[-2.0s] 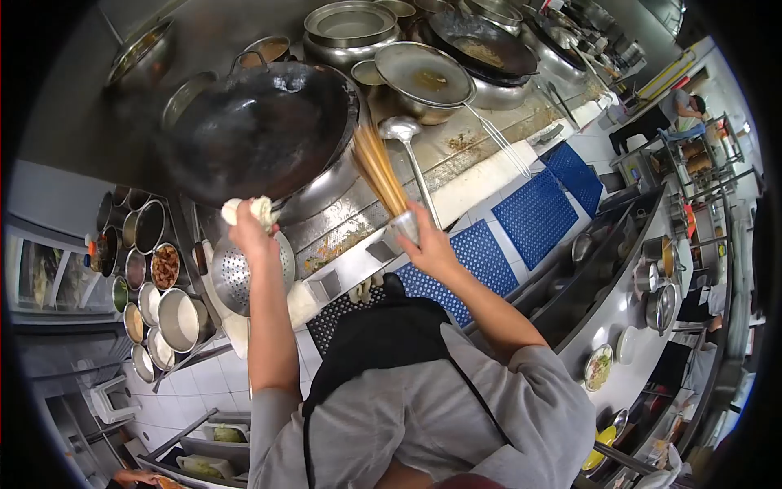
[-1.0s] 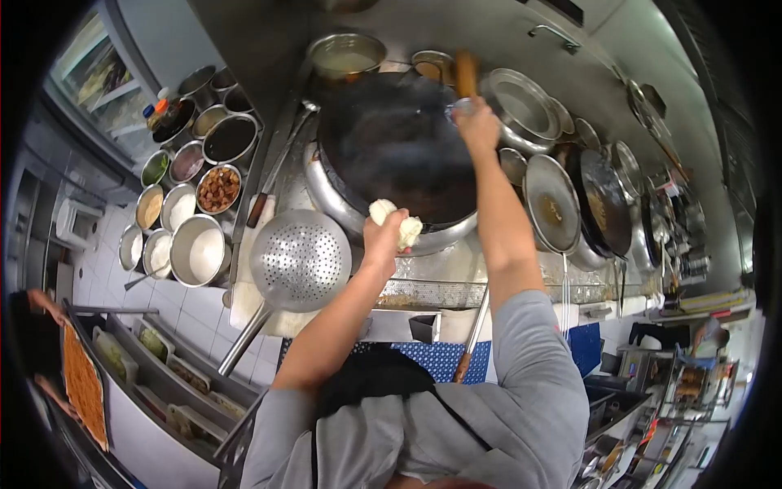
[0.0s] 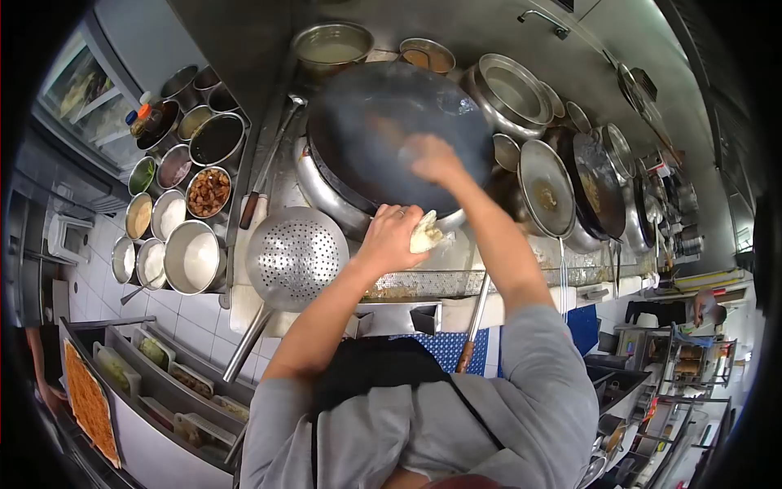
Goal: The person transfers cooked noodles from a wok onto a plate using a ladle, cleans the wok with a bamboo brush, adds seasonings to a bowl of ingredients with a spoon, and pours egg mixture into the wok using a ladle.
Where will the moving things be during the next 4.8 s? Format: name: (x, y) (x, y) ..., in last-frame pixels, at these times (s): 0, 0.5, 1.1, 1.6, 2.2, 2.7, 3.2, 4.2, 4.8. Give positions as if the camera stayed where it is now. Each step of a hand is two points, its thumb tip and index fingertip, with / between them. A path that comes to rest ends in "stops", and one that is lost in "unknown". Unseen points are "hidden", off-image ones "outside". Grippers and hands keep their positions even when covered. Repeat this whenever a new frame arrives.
bamboo wok brush: (397, 141) (385, 146) (476, 133) (522, 140) (459, 273) stops
bunched white cloth: (423, 232) (420, 255) (321, 341) (306, 338) (403, 307) (402, 314) (392, 314) stops
fine mesh strainer with wire handle: (546, 188) (546, 188) (546, 188) (546, 188) (546, 188) (548, 190) (561, 183) outside (563, 182)
left hand: (426, 248)/(418, 221) (414, 274)/(412, 247) (326, 356)/(320, 335) (309, 350)/(306, 322) (399, 334)/(397, 301) (402, 336)/(399, 312) (352, 386)/(354, 370) (276, 393)/(274, 390) (272, 365)/(272, 363)
right hand: (411, 160)/(413, 145) (391, 173)/(396, 152) (470, 160)/(476, 140) (512, 174)/(526, 157) (496, 303)/(504, 298) (537, 304)/(542, 291) (530, 274)/(536, 266) (469, 28)/(470, 32) (529, 301)/(533, 285)

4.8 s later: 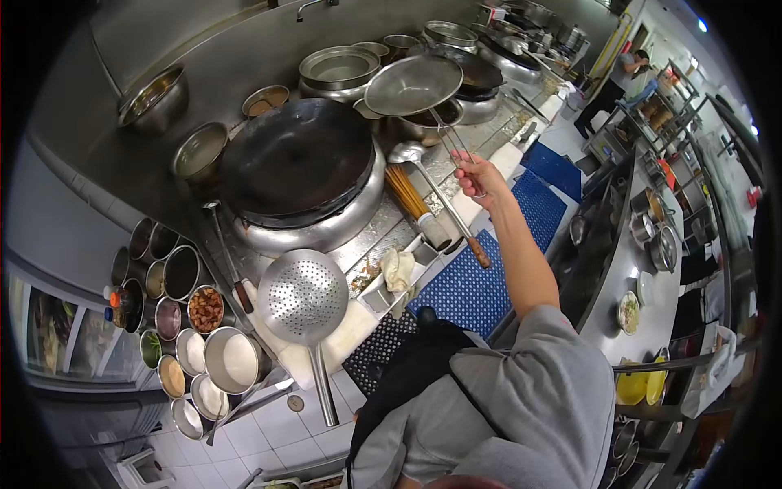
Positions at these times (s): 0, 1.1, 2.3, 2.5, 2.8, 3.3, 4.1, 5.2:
fine mesh strainer with wire handle: (413, 84) (420, 99) stops
beige rag: hidden (416, 306) (418, 317) (399, 319) (401, 297) stops
left hand: (364, 403)/(363, 402) (424, 312)/(418, 310) (418, 324)/(423, 321) (401, 345)/(397, 338) (367, 389)/(363, 391) (455, 351)/(454, 342) (440, 265)/(429, 242) (418, 390)/(414, 392)
right hand: (460, 163)/(453, 153) (527, 236)/(521, 243) (425, 356)/(421, 346) (447, 340)/(446, 339) (520, 334)/(521, 330) (439, 371)/(432, 366) (487, 357)/(488, 351) (475, 348)/(475, 343)

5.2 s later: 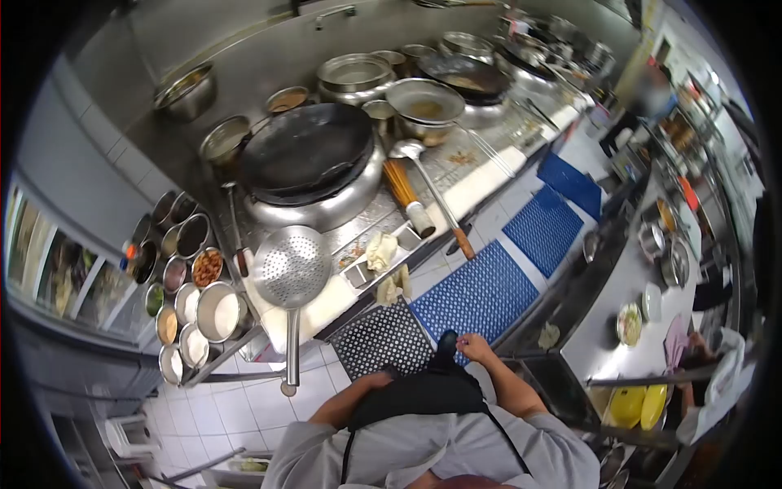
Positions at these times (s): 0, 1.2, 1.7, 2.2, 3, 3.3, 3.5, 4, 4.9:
steel bowl of rice and chopped vegetables: (628, 325) (629, 322) (591, 277) (443, 272) (211, 412) (201, 433) (204, 441) (186, 418) (193, 420)
small metal spoon: hidden hidden hidden hidden (185, 380) (183, 378) (182, 377) (166, 360) (155, 333)
left hand: (397, 380)/(393, 383) (404, 346)/(403, 339) (471, 314)/(471, 309) (425, 305)/(425, 308) (228, 434)/(230, 444) (220, 454)/(223, 462) (225, 461)/(228, 469) (204, 440)/(206, 447) (212, 443)/(213, 450)
right hand: (458, 344)/(460, 340) (621, 336)/(620, 340) (596, 302)/(598, 306) (474, 277)/(483, 276) (224, 367)/(234, 374) (188, 380)/(186, 374) (185, 374)/(185, 367) (185, 350)/(178, 352) (156, 326)/(159, 325)

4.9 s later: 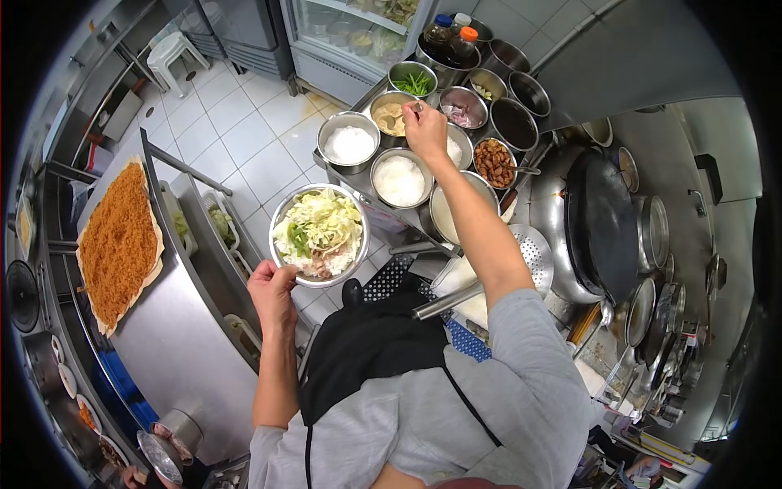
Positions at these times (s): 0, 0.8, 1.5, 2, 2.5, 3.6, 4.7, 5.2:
steel bowl of rice and chopped vegetables: (319, 235) (366, 155) (314, 167) (316, 174) (376, 176) (353, 166) (266, 174) (265, 177)
small metal spoon: (403, 114) (478, 143) (419, 192) (421, 189) (485, 166) (470, 173) (368, 148) (369, 142)
left hand: (291, 265)/(283, 274) (341, 183)/(334, 187) (287, 197)/(281, 203) (289, 202)/(284, 208) (343, 196)/(336, 200) (325, 192)/(319, 195) (242, 209)/(238, 213) (243, 211)/(238, 217)
right hand: (407, 108)/(407, 110) (494, 133)/(489, 129) (427, 187)/(425, 184) (447, 178)/(443, 178) (508, 173)/(503, 167) (492, 174)/(487, 170) (378, 141)/(379, 138) (384, 134)/(381, 137)

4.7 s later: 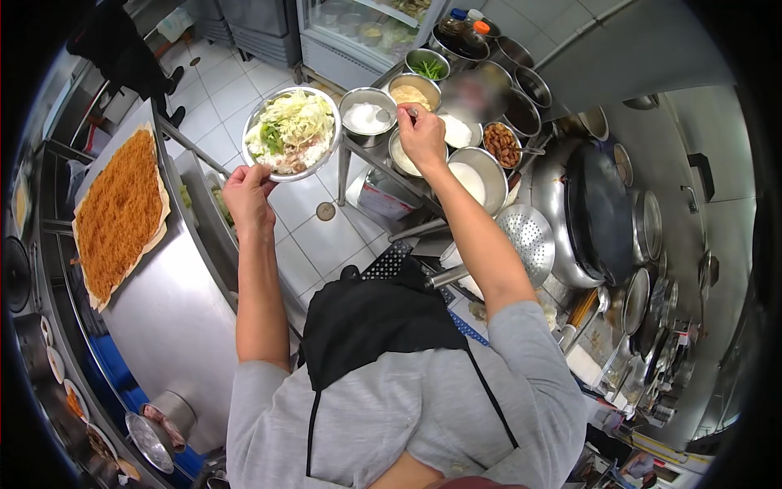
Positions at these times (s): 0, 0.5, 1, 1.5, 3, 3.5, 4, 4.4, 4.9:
steel bowl of rice and chopped vegetables: (292, 133) (290, 137) (298, 136) (369, 147) (400, 160) (516, 295) (547, 448) (529, 472) (518, 472)
small metal spoon: (393, 115) (392, 113) (409, 115) (475, 112) hidden hidden hidden hidden hidden
left hand: (263, 165)/(259, 170) (263, 169)/(258, 174) (274, 164)/(267, 172) (333, 166)/(325, 171) (361, 172)/(353, 174) (492, 279)/(486, 274) (553, 433)/(557, 429) (539, 460)/(543, 457) (529, 462)/(535, 459)
right hand: (402, 111)/(401, 109) (405, 108)/(401, 110) (438, 111)/(435, 110) (492, 122)/(490, 115) (447, 155)/(454, 149) (509, 324)/(517, 317) (516, 464)/(522, 467) outside outside

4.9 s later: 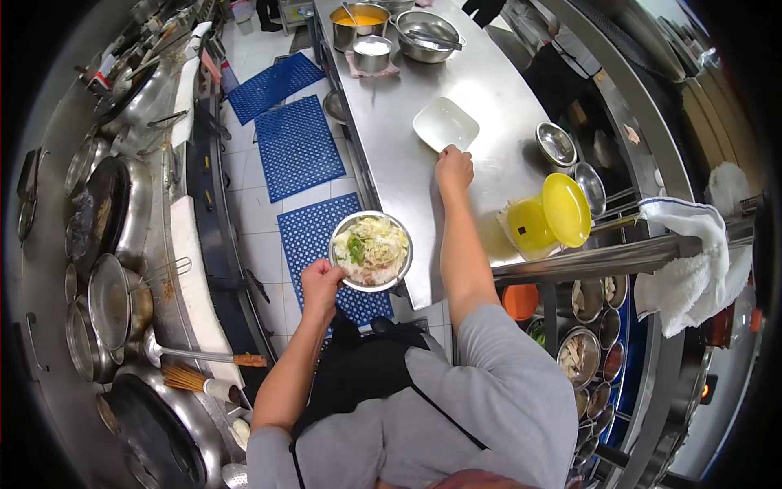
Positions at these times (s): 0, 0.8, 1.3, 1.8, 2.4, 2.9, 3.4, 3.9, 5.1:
bunched white cloth: (241, 432) (241, 432) (241, 432) (241, 432) (241, 432) (241, 432) (245, 425) (244, 422) (182, 442)
steel bowl of rice and chopped vegetables: (370, 251) (430, 190) (440, 202) stops
white square dish: (445, 126) (460, 204) (470, 207) hidden hidden hidden hidden hidden hidden
left hand: (344, 268)/(333, 274) (406, 201)/(399, 204) (413, 206)/(407, 209) (411, 216)/(399, 214) (332, 380)/(332, 376) (346, 404)/(349, 403) (254, 441)/(235, 446) (249, 436)/(228, 435) (182, 451)/(176, 460)
right hand: (446, 151)/(448, 150) (447, 235)/(448, 232) (447, 246)/(449, 243) (422, 268)/(420, 255) (397, 310)/(389, 306) (392, 307)/(393, 303) (385, 313)/(387, 307) (278, 379)/(261, 372) (240, 361)/(246, 363)

